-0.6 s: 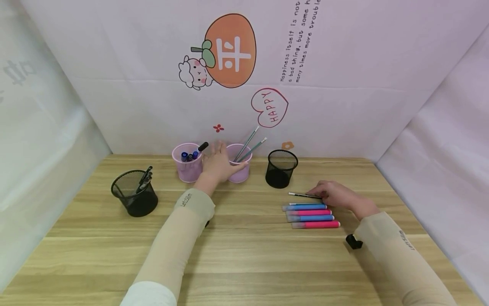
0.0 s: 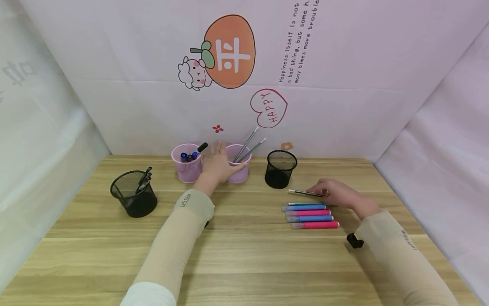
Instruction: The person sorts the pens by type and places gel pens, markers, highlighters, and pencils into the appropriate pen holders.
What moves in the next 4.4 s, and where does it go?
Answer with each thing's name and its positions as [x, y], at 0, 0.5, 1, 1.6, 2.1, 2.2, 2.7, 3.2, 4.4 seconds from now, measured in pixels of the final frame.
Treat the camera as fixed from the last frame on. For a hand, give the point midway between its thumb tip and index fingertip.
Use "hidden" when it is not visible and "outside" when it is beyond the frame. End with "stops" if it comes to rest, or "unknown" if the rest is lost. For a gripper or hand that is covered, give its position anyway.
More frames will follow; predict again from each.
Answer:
black striped pencil: [315, 195] [313, 189] [309, 182] [299, 170] [287, 157] [285, 154] [274, 146] [261, 133] [240, 151]
right hand: [319, 197] [319, 191] [316, 183] [307, 172] [291, 156] [289, 153] [278, 143] [266, 132] [248, 138]

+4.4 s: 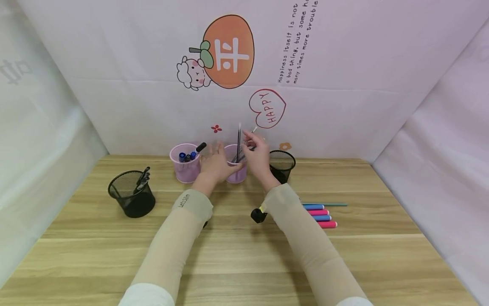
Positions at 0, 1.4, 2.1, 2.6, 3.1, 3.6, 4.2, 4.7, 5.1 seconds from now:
right hand: [247, 138] [265, 135] [279, 145] [289, 165] [295, 186] [312, 192] [321, 203] [323, 203] [325, 204]

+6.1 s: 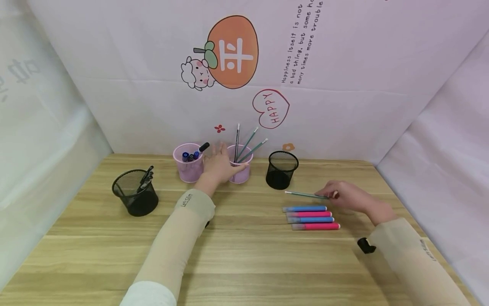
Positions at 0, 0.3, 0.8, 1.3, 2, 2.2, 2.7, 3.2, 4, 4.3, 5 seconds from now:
teal pencil: [314, 196] [310, 191] [301, 180] [288, 172] [276, 148] [272, 142] [261, 129] [249, 130] [240, 152] stops
right hand: [326, 199] [325, 194] [315, 183] [301, 176] [285, 157] [280, 151] [265, 139] [252, 139] [248, 146] [249, 149] [253, 152]

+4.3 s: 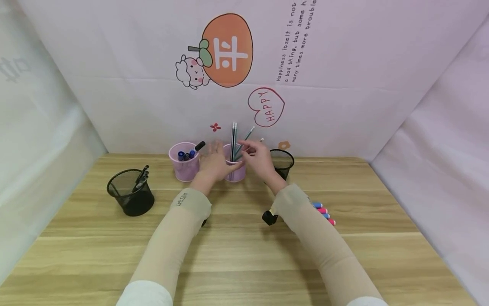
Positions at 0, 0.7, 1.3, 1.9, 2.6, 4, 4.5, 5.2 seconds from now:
left hand: [237, 152] [244, 150] [250, 151] [265, 163] [281, 165] [282, 158] [282, 157] unknown
right hand: [245, 147] [249, 150] [263, 152] [290, 177] [302, 199] [301, 203] stops

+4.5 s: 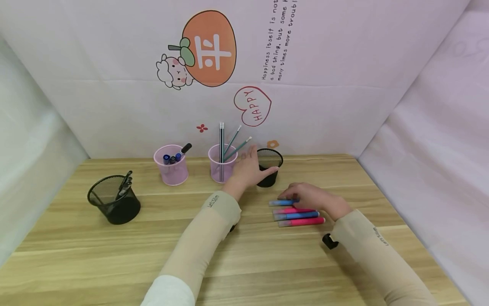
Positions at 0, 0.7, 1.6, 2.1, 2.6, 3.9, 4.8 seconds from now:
blue marker: [290, 202] [290, 202] [294, 195] [301, 184] [305, 166] [287, 145] [273, 149]
right hand: [290, 203] [291, 203] [297, 197] [305, 185] [311, 167] [292, 139] [278, 145]

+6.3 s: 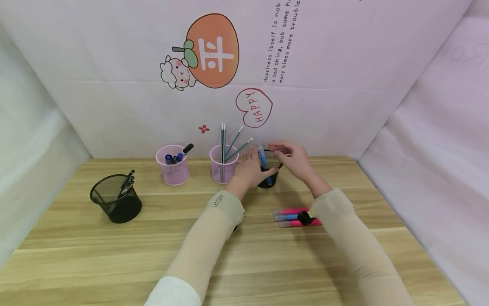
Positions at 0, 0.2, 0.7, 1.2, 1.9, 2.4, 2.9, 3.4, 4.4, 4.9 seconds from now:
pink marker: [295, 212] [295, 212] [295, 212] [295, 212] [295, 212] [295, 212] [297, 211] [296, 209] [295, 205] [300, 195]
right hand: [276, 148] [278, 150] [281, 158] [289, 175] [294, 199] [297, 207] [297, 208] [297, 209] [298, 207] [302, 198]

